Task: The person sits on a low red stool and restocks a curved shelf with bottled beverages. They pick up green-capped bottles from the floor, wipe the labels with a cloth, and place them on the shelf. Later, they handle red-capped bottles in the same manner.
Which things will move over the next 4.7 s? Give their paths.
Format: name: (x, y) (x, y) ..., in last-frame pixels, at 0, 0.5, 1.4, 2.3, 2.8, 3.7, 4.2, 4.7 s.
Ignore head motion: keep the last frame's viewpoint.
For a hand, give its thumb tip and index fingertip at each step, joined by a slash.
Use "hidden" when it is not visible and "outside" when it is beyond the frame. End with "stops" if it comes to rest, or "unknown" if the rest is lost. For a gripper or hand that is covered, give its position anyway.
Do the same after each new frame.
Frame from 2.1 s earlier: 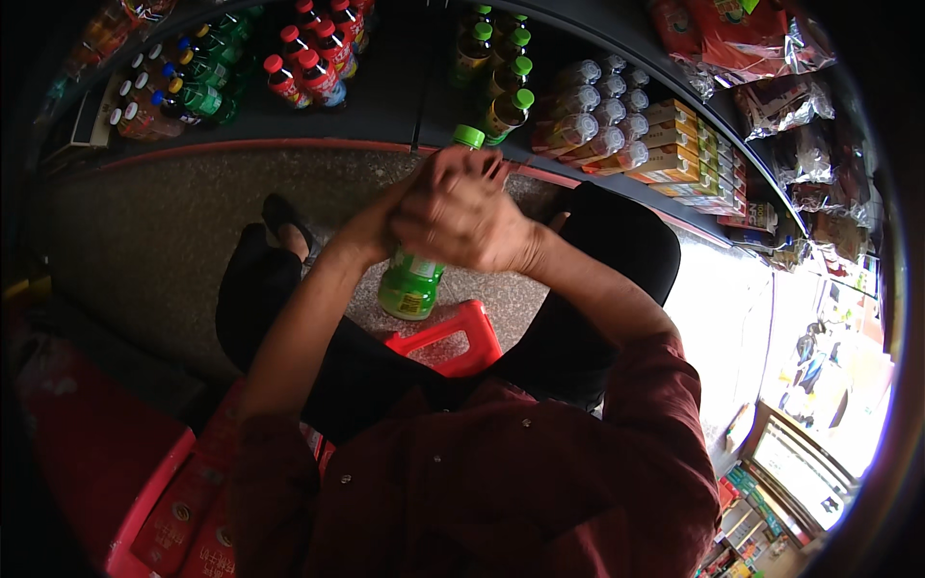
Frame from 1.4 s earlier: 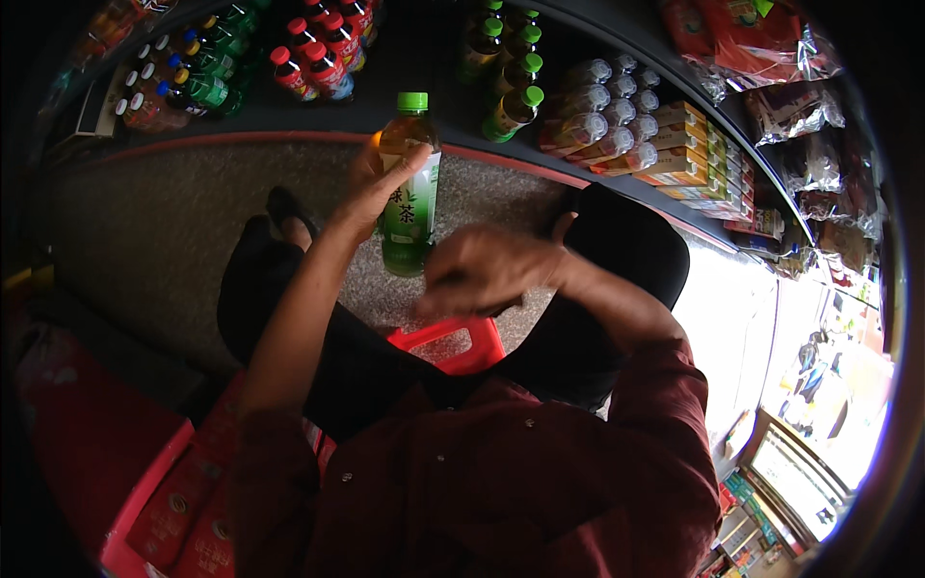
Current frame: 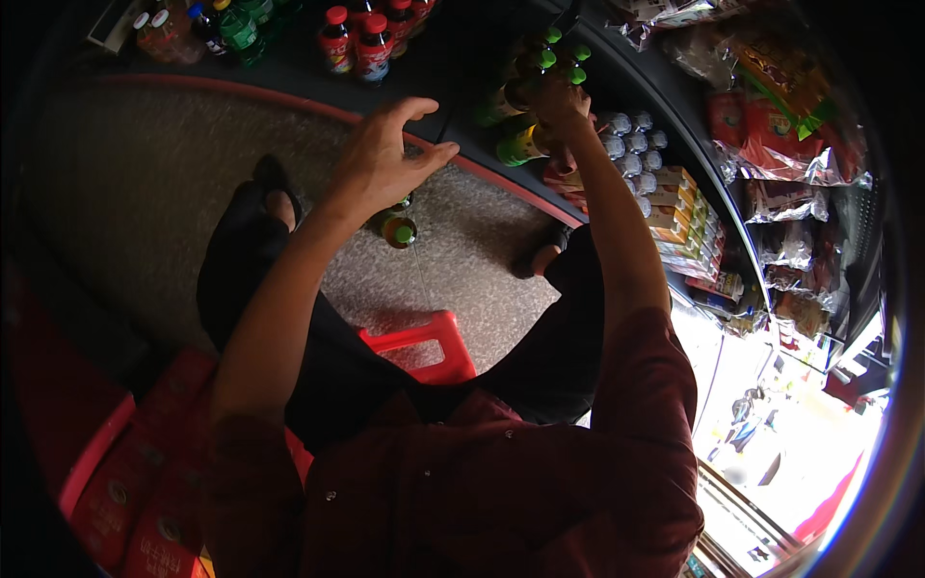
green tea bottle with green cap: (400, 202) (400, 202) hidden (474, 217) (466, 252) (461, 168) (455, 237) (476, 178)
brown wiping cloth: (561, 149) (586, 122) (455, 193) (597, 188) (545, 164) (504, 192) (532, 208) (555, 205)
left hand: (454, 151)/(432, 104) (455, 152)/(434, 106) (452, 164)/(439, 122) (490, 180)/(501, 198) (489, 175)/(507, 202) (460, 103)/(497, 151) (497, 176)/(502, 176) (526, 207)/(514, 156)
right hand: (519, 91)/(546, 83) (511, 95)/(536, 84) (397, 201)/(408, 192) (641, 134)/(614, 132) (508, 211)/(504, 180) (496, 224)/(504, 186) (527, 176)/(531, 150) (550, 175)/(534, 165)

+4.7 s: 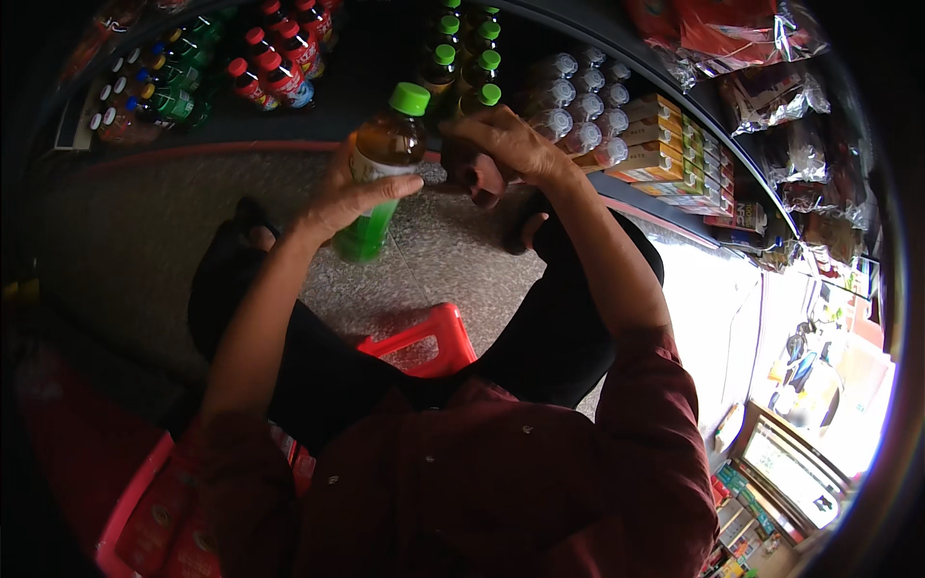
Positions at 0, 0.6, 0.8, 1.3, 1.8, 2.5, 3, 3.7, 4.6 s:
green tea bottle with green cap: (379, 173) (397, 204) (403, 196) (420, 124) (426, 111) (424, 113) (427, 109) stops
brown wiping cloth: (477, 173) (490, 235) (471, 243) (450, 159) (454, 136) (451, 136) (525, 173) (472, 177) (479, 194)
left hand: (418, 189)/(407, 139) (410, 235)/(425, 183) (412, 228)/(421, 172) (356, 184)/(342, 145) (338, 206)/(327, 168) (368, 262)/(373, 223) (394, 199)/(380, 149) (425, 136)/(408, 110) (390, 224)/(368, 201)
right hand: (458, 145)/(443, 139) (424, 198)/(446, 171) (412, 201)/(439, 176) (410, 115)/(455, 109) (419, 92)/(458, 91) (419, 92)/(457, 84) (509, 132)/(533, 126) (456, 147)/(490, 114) (460, 164)/(477, 154)

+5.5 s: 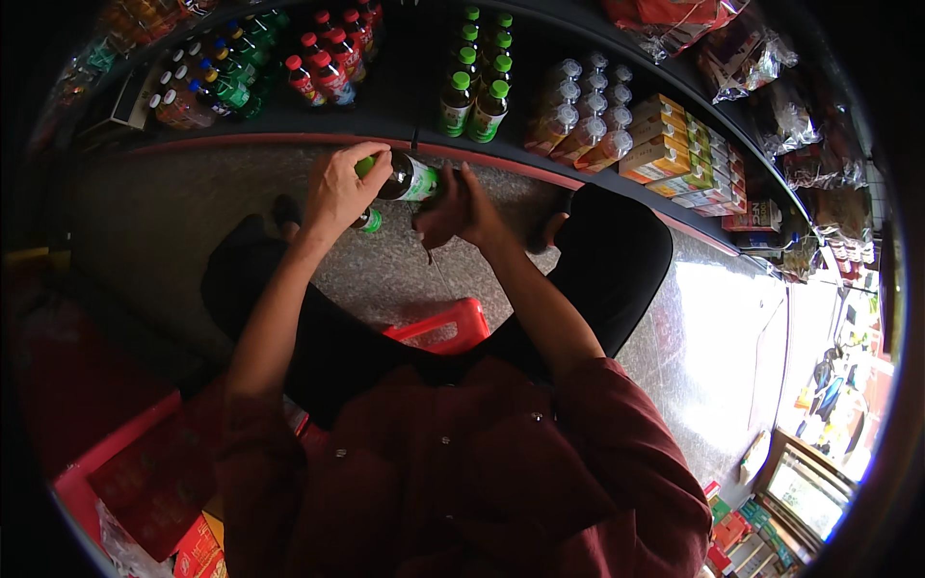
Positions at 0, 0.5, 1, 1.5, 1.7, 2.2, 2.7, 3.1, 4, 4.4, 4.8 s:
green tea bottle with green cap: (403, 176) (380, 183) (362, 149) (409, 195) (416, 217) (431, 201) (432, 198) (418, 192) (404, 217) (411, 195) (398, 169)
brown wiping cloth: (439, 220) (431, 240) (431, 243) (399, 163) (407, 178) (446, 113) (440, 106) (436, 102) (425, 150) (482, 140) (445, 190)
left hand: (390, 159)/(385, 150) (359, 132)/(357, 132) (367, 148)/(383, 125) (403, 156)/(420, 146) (426, 176)/(429, 163) (441, 184)/(448, 187) (422, 166)/(446, 175) (389, 140)/(445, 158) (396, 142)/(428, 152) (433, 214)/(429, 175) (412, 203)/(399, 156)
right hand: (462, 167)/(431, 172) (430, 164)/(390, 184) (423, 171)/(394, 182) (393, 213)/(372, 162) (410, 204)/(383, 171) (455, 94)/(443, 104) (462, 84)/(444, 100) (438, 113)/(452, 96) (419, 165)/(419, 143) (474, 140)/(474, 132) (419, 170)/(421, 145)

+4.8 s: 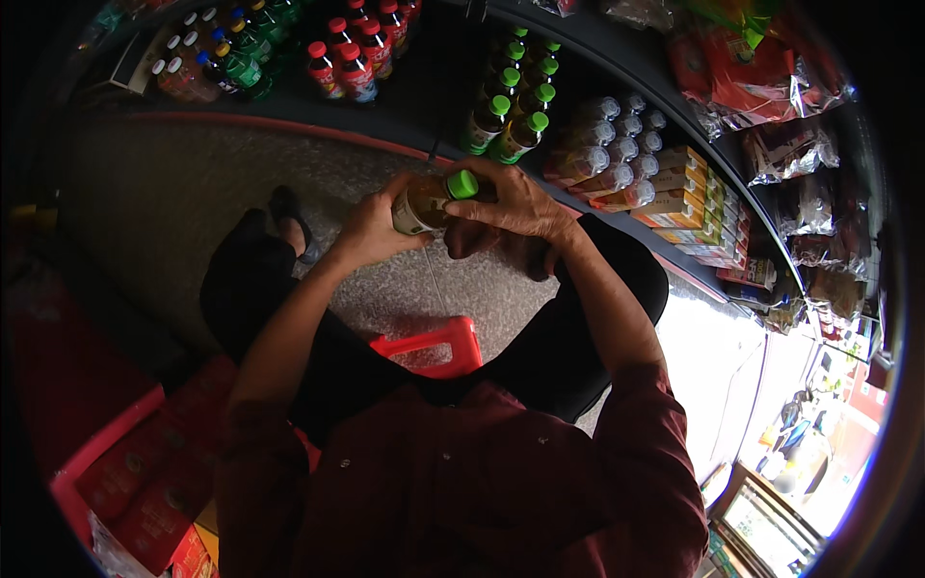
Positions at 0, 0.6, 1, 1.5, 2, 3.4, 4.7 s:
green tea bottle with green cap: (426, 204) (401, 192) (398, 191) (397, 201) (397, 207) (394, 172) (452, 41)
brown wiping cloth: (474, 237) (435, 225) (478, 183) (471, 187) (474, 192) (473, 172) hidden
left hand: (433, 238)/(425, 183) (416, 218)/(408, 171) (403, 225)/(396, 168) (400, 229)/(394, 179) (399, 234)/(395, 189) (376, 236)/(368, 191) (377, 254)/(368, 205)
right hand: (451, 214)/(454, 179) (411, 204)/(423, 172) (397, 199)/(404, 179) (388, 212)/(396, 189) (394, 214)/(394, 190) (404, 185)/(418, 160) (469, 25)/(483, 32)

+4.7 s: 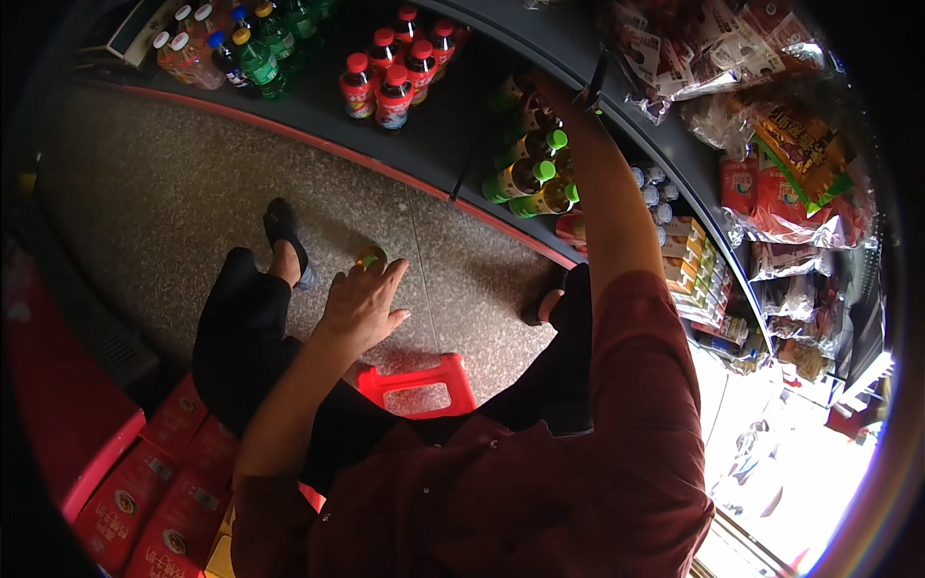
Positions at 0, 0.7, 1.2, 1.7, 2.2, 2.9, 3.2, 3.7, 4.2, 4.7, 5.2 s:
green tea bottle with green cap: (510, 91) (510, 88) (508, 88) (510, 90) (512, 91) (517, 92) (532, 81) stops
green tea bottle with green cap: (370, 259) (370, 259) (370, 259) (370, 259) (370, 259) (370, 259) (370, 259) (363, 262) (429, 337) (470, 350) (455, 279)
brown wiping cloth: hidden hidden hidden hidden hidden hidden (461, 126) (380, 273) (455, 329) (494, 289) (461, 334)
left hand: (404, 314)/(400, 262) (404, 309)/(400, 259) (403, 311)/(401, 260) (404, 313)/(404, 261) (405, 314)/(403, 267) (405, 310)/(405, 258) (340, 209)/(324, 184) (362, 218)/(349, 193) (405, 326)/(416, 250) (492, 326)/(492, 304) (462, 253)/(456, 238)
right hand: (519, 67)/(529, 76) (530, 56)/(542, 61) (527, 55)/(539, 58) (531, 52)/(542, 53) (534, 54)/(546, 54) (533, 54)/(545, 49) (450, 111)/(468, 92) (370, 270)/(357, 255) (458, 338)/(450, 320) (500, 287)/(488, 267) (492, 287)/(453, 287)

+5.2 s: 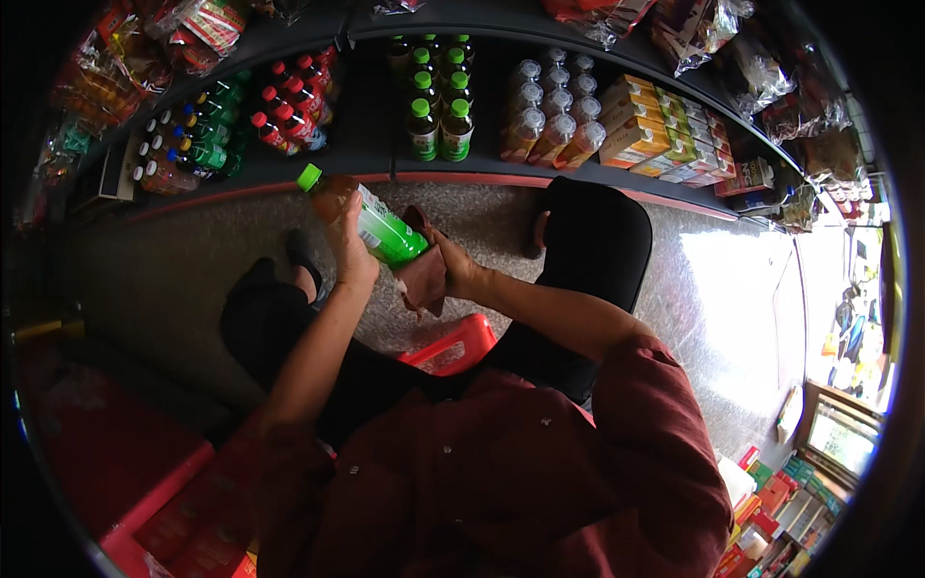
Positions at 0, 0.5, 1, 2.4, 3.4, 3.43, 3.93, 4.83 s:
green tea bottle with green cap: (397, 53) (397, 53) hidden hidden (389, 97) (389, 97) (388, 97) (397, 91)
green tea bottle with green cap: (364, 220) (361, 132) (385, 131) stops
brown wiping cloth: (422, 275) (442, 309) (468, 257) (470, 249) (466, 249) (466, 249) (467, 250) (498, 229)
left hand: (350, 195)/(353, 190) (384, 120)/(351, 104) (398, 142)/(384, 117) (374, 54)/(369, 47) (392, 95)/(384, 84) (392, 96)/(383, 84) (394, 94)/(382, 87) (554, 227)/(555, 269)
right hand: (425, 221)/(400, 238) (417, 310)/(443, 309) (452, 270)/(444, 269) (454, 267)/(449, 261) (447, 261)/(445, 263) (447, 262)/(444, 263) (448, 264)/(449, 258) (437, 260)/(448, 251)

